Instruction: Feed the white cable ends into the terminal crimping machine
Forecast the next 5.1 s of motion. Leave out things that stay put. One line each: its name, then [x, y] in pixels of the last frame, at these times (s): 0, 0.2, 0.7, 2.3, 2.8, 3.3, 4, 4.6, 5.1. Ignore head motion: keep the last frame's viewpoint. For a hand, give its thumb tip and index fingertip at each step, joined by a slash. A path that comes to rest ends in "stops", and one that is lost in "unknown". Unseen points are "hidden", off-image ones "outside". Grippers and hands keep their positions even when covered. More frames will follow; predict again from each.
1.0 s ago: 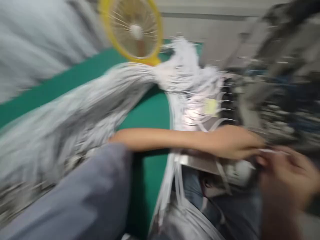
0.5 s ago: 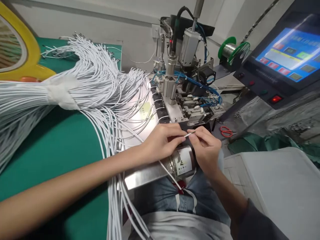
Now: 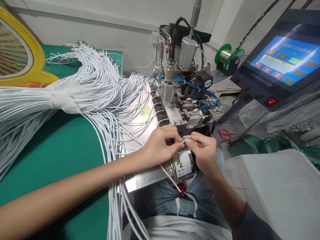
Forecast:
white cable: [184, 141] [185, 137] [184, 141] [170, 182] [145, 141] [165, 134] stops
white cable: hidden hidden hidden hidden hidden [191, 155] [189, 142] [188, 139] [186, 141]
left hand: [185, 142]/[181, 148] [179, 136]/[179, 141] [182, 143]/[184, 145] [173, 152]/[172, 158] [168, 142]/[170, 147] [193, 161]/[196, 157] [186, 143]/[192, 145] [182, 144]/[187, 146] [184, 144]/[187, 147]

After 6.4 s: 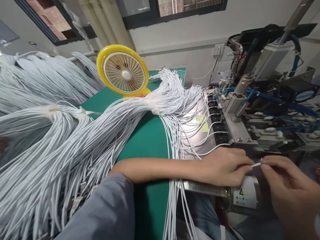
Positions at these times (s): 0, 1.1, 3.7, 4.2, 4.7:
white cable: [255, 165] [245, 153] [229, 129] stops
white cable: hidden hidden [200, 161] [258, 161] [257, 158]
left hand: [253, 169]/[253, 167] [228, 156]/[236, 156] [272, 199]/[260, 192] [257, 162]/[260, 170] [248, 159]/[253, 165]
right hand: [263, 162]/[262, 164] [246, 154]/[245, 158] [241, 201]/[240, 204] [261, 161]/[261, 165] [259, 159]/[254, 162]

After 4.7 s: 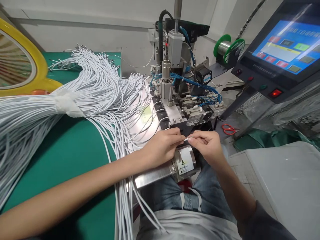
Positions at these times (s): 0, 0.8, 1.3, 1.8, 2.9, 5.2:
white cable: [186, 139] [183, 139] [182, 137] [182, 138] [178, 139] hidden
left hand: [181, 142]/[186, 145] [181, 140]/[184, 143] [177, 141]/[178, 142] [173, 143]/[181, 140] [164, 146]/[164, 151] unknown
right hand: [187, 139]/[186, 142] [186, 135]/[186, 145] [186, 136]/[185, 138] [183, 136]/[185, 140] [191, 133]/[194, 141] [191, 140]/[186, 138]

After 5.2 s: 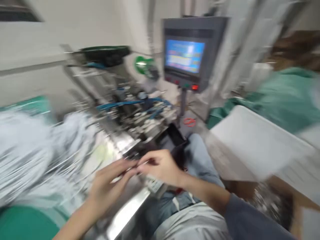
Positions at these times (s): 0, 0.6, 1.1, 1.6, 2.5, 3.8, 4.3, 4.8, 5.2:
white cable: [137, 167] [130, 166] [131, 165] [133, 164] [143, 160] [144, 162] [139, 166] [129, 162] [124, 164]
right hand: [132, 173]/[132, 171] [129, 165]/[128, 169] [131, 162]/[134, 168] [133, 162]/[134, 168] [147, 158]/[146, 160] [143, 159]/[147, 160] [142, 160]/[148, 161] [141, 220]/[142, 222] [148, 204]/[149, 208]

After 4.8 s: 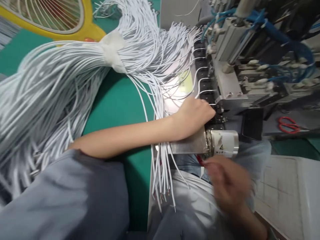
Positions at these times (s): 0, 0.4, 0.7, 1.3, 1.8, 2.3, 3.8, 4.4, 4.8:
white cable: [213, 105] [206, 102] [206, 102] [206, 102] [206, 102] [206, 102] [206, 102] hidden hidden
white cable: hidden [187, 121] [248, 135] [242, 128] [237, 124] [223, 115] [217, 117] [212, 105] [212, 105]
left hand: [199, 111]/[200, 115] [242, 145]/[228, 139] [239, 132]/[246, 133] [228, 126]/[235, 134] [230, 124]/[229, 126] [214, 118]/[209, 122] [205, 119]/[201, 124] [198, 109]/[199, 115] [198, 109]/[199, 115]
right hand: [205, 161]/[201, 162] [216, 156]/[212, 158] [265, 139]/[253, 132] [250, 130]/[239, 131] [243, 126]/[235, 133] [237, 118]/[228, 119] [225, 112]/[227, 120] [173, 157]/[168, 171] [163, 161]/[166, 172]

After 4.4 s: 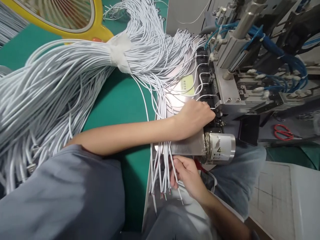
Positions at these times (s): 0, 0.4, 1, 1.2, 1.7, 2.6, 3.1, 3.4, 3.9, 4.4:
white cable: [213, 109] [213, 109] [204, 106] stops
white cable: [175, 173] [171, 176] [238, 142] [251, 134] [251, 134] [246, 130] [240, 129] [241, 128] [243, 129] [237, 131]
left hand: [200, 112]/[200, 118] [199, 112]/[200, 118] [238, 145]/[240, 138] [239, 138]/[241, 140] [240, 137]/[240, 143] [237, 130]/[241, 136] [235, 128]/[237, 136] [229, 128]/[237, 136] [230, 129]/[235, 134] [237, 132]/[233, 139]
right hand: [173, 158]/[167, 171] [163, 161]/[165, 172] [241, 141]/[247, 142] [259, 135]/[262, 127] [262, 135]/[255, 135] [244, 132]/[239, 135] [245, 129]/[238, 130] [246, 130]/[240, 135] stops

